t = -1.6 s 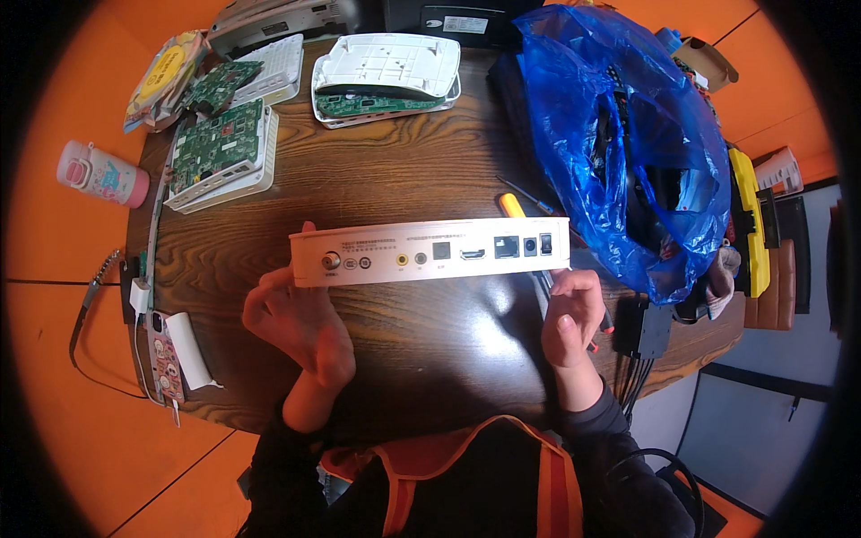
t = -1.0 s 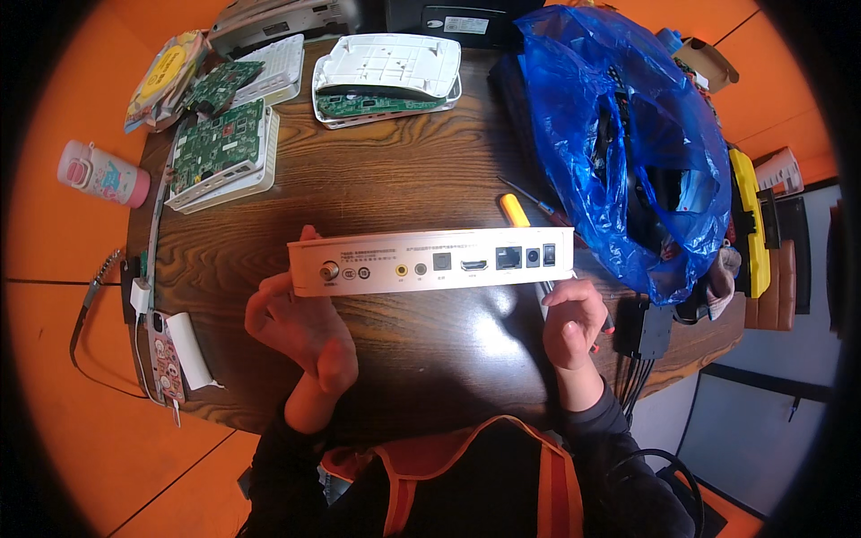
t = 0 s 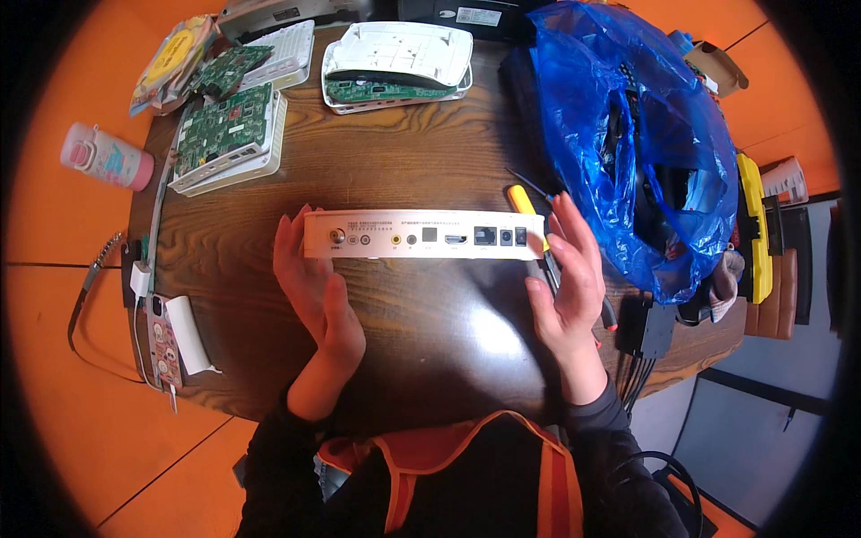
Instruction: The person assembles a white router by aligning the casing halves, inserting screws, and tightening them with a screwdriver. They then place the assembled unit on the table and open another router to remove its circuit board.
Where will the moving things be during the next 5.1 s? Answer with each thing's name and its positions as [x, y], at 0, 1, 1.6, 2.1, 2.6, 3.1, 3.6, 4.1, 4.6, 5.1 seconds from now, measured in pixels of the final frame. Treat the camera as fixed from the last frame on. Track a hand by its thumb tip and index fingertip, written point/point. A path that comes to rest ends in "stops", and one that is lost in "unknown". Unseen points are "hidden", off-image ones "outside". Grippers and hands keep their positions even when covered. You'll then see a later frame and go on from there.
assembled white router: [424, 235] [423, 236] [413, 227] [667, 148] [659, 152] [650, 169] stops
white router cover: [402, 54] [402, 54] [402, 54] [402, 54] [402, 54] [402, 54] [402, 54] [402, 54] [402, 54] [413, 82]
green circuit board with cutout: [387, 90] [387, 90] [387, 90] [387, 90] [387, 90] [387, 90] [387, 90] [387, 90] [387, 90] [386, 133]
white vented router casing: [397, 98] [397, 98] [397, 98] [397, 98] [397, 98] [397, 98] [397, 98] [397, 98] [397, 98] [392, 137]
left hand: [331, 271]/[283, 219] [323, 251]/[297, 213] [306, 240]/[286, 203] [296, 259]/[278, 211] [326, 253]/[317, 217] [266, 179]/[246, 151] [265, 185]/[242, 147] [294, 219]/[286, 180] [294, 218]/[288, 182] [295, 218]/[291, 184]
right hand: [523, 272]/[542, 235] [514, 263]/[521, 232] [493, 271]/[514, 214] [669, 248]/[708, 227] [656, 212]/[671, 184] [602, 276]/[601, 260] [491, 295]/[484, 274] [131, 425]/[115, 451] [376, 82]/[364, 32] [446, 155]/[430, 122]

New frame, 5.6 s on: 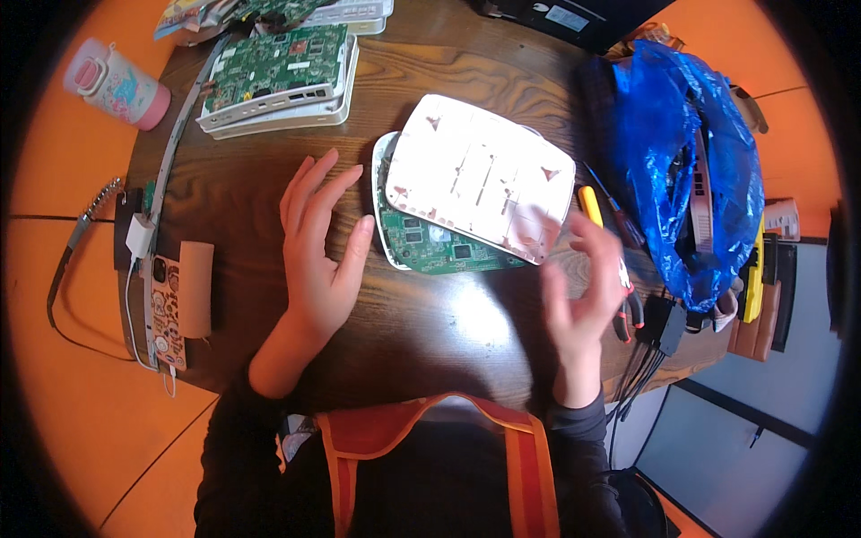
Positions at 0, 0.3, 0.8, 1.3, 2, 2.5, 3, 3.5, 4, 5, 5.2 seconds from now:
white router cover: [480, 176] [479, 178] [520, 175] [610, 158] [358, 180] [357, 235] [457, 311] [451, 287] stops
green circuit board with cutout: [451, 239] [459, 160] [459, 160] [459, 160] [459, 160] [459, 160] [459, 160] [459, 160] [459, 160] [460, 184] [468, 200]
white vented router casing: [451, 215] [477, 139] stops
left hand: [373, 225]/[361, 174] [418, 292]/[402, 246] [406, 286]/[393, 268] [403, 287]/[387, 272] [231, 230]/[253, 200] [221, 233]/[238, 214] [372, 294]/[391, 273] [376, 289]/[371, 286] [376, 288]/[353, 301] [377, 283]/[369, 275] unknown
right hand: [536, 263]/[569, 216] [521, 289]/[540, 254] [594, 262]/[600, 251] [655, 275]/[664, 265] [519, 306]/[541, 261] [516, 227]/[528, 194] [587, 227]/[585, 204] [571, 228]/[573, 208] [542, 229]/[547, 212] [522, 258]/[515, 227] [537, 254]/[531, 233]

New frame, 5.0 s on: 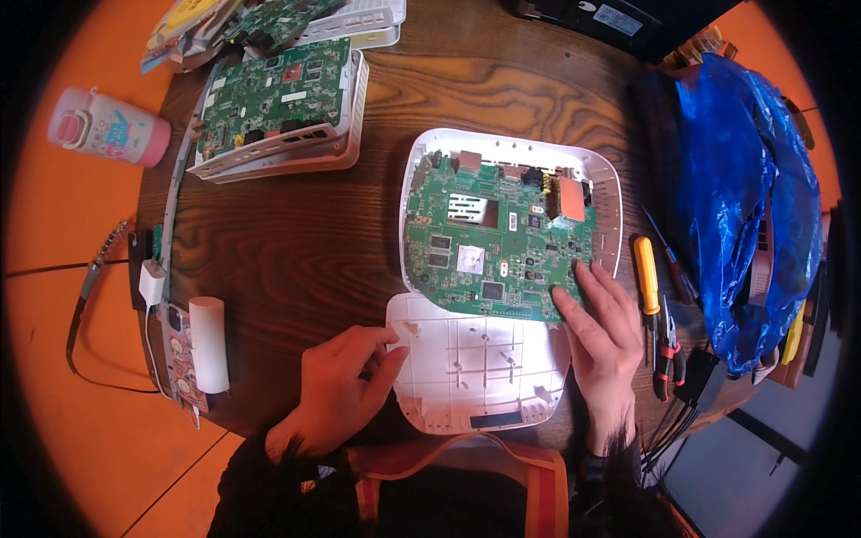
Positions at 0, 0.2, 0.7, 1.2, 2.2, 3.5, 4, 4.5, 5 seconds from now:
green circuit board with cutout: [498, 238] [506, 262] [507, 263] [511, 283] [423, 262] [336, 195] [337, 202] [395, 232] [487, 328]
white vented router casing: [513, 208] [513, 208] [513, 208] [513, 208] [538, 233] [526, 163] stops
right hand: [564, 320]/[559, 291] [581, 320]/[577, 301] [577, 330]/[584, 321] [577, 349]/[587, 337] [595, 318]/[610, 290] [512, 317]/[517, 303] [558, 307]/[567, 303] [685, 409]/[738, 383] [601, 325]/[589, 296]

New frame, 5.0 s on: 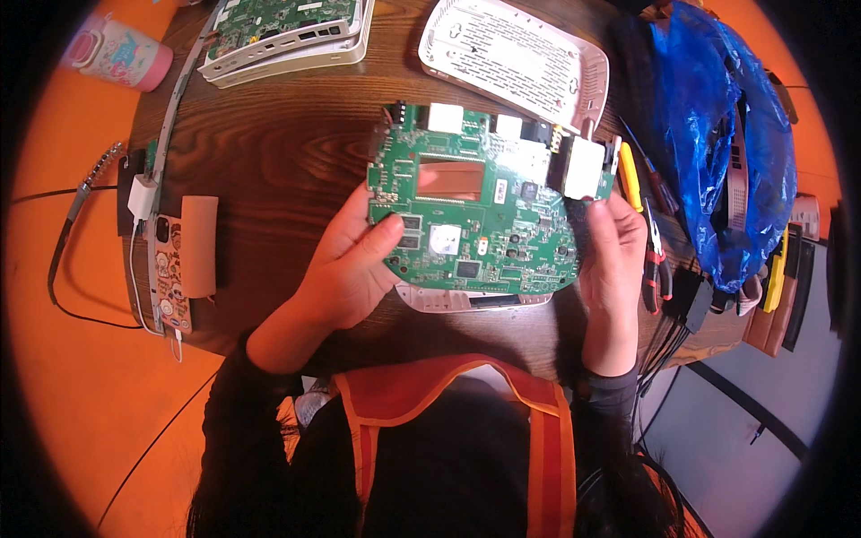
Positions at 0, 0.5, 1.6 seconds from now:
green circuit board with cutout: [484, 199] [637, 192] [482, 223]
left hand: [397, 220]/[425, 166] [398, 236]/[399, 199] [398, 204]/[391, 213]
right hand: [591, 199]/[578, 175] [709, 227]/[686, 194] [570, 222]/[558, 208]

